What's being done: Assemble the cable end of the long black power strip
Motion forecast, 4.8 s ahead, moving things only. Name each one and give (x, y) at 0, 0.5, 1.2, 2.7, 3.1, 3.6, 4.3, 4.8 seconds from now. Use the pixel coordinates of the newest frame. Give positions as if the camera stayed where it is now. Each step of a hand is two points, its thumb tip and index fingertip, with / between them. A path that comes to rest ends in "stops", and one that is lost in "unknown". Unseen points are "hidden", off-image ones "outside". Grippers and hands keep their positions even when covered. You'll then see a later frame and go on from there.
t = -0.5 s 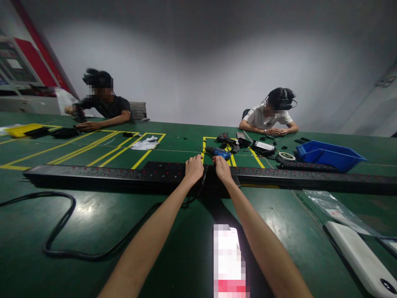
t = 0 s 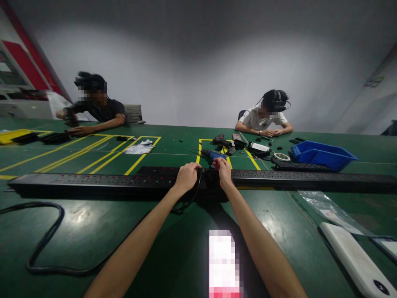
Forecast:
right hand: (219, 158)/(214, 160) (208, 164)/(207, 165) (200, 169)/(199, 168) (210, 172)/(200, 169) (210, 172)/(203, 165) (212, 169)/(206, 164) (212, 168)/(207, 164) (214, 167)/(210, 162)

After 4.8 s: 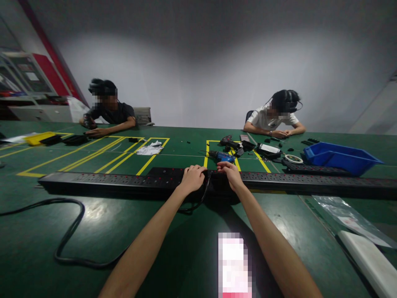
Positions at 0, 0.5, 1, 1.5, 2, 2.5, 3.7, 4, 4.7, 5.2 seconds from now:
right hand: (223, 169)/(218, 164) (229, 168)/(228, 161) (231, 168)/(231, 160) (230, 168)/(229, 160) (216, 177)/(211, 168) (212, 178)/(208, 170) (212, 173)/(207, 170) (208, 170)/(207, 170) (211, 178)/(207, 170) (207, 175)/(208, 170)

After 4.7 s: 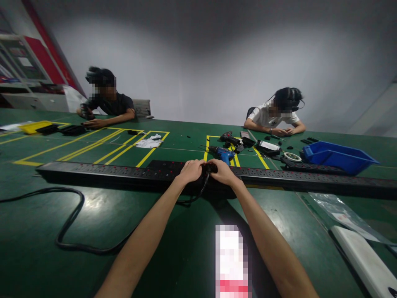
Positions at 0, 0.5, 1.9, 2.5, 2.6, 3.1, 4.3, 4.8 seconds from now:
right hand: (211, 172)/(207, 165) (207, 170)/(208, 164) (205, 167)/(209, 165) (210, 163)/(208, 168) (207, 162)/(208, 167) (210, 169)/(209, 166) stops

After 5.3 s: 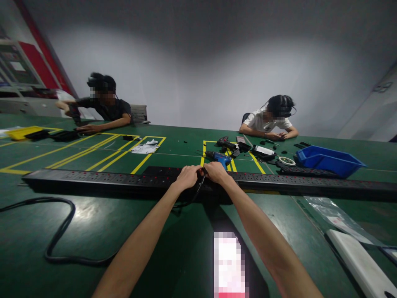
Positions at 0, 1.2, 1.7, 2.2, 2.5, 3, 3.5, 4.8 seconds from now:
left hand: (196, 171)/(202, 171) (196, 172)/(205, 169) (196, 172)/(204, 169) (197, 172)/(204, 169) (198, 171)/(204, 169) (198, 171)/(203, 168) (202, 169)/(200, 169) (199, 168)/(190, 169)
right hand: (205, 172)/(207, 170) (228, 184)/(219, 176) (234, 185)/(225, 181) (227, 167)/(227, 170) (234, 167)/(234, 171) (243, 165)/(243, 171) (242, 164)/(241, 170) (244, 164)/(246, 173)

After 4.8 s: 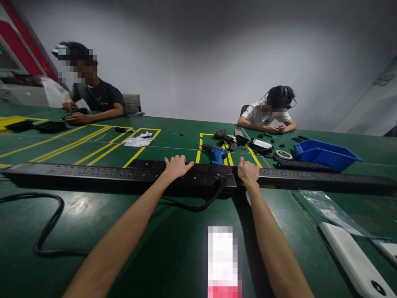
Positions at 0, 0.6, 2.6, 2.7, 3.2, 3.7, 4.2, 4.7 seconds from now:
black power cable with plug: (37, 251) (37, 251) (31, 255) (28, 256) (24, 260) stops
left hand: (194, 163)/(186, 163) (191, 162)/(182, 163) (215, 186)/(226, 185) (212, 186)/(224, 183) (198, 163)/(201, 156) (199, 165)/(202, 158) stops
right hand: (242, 158)/(243, 167) (239, 158)/(239, 167) (221, 166)/(224, 166) (222, 165)/(224, 166) stops

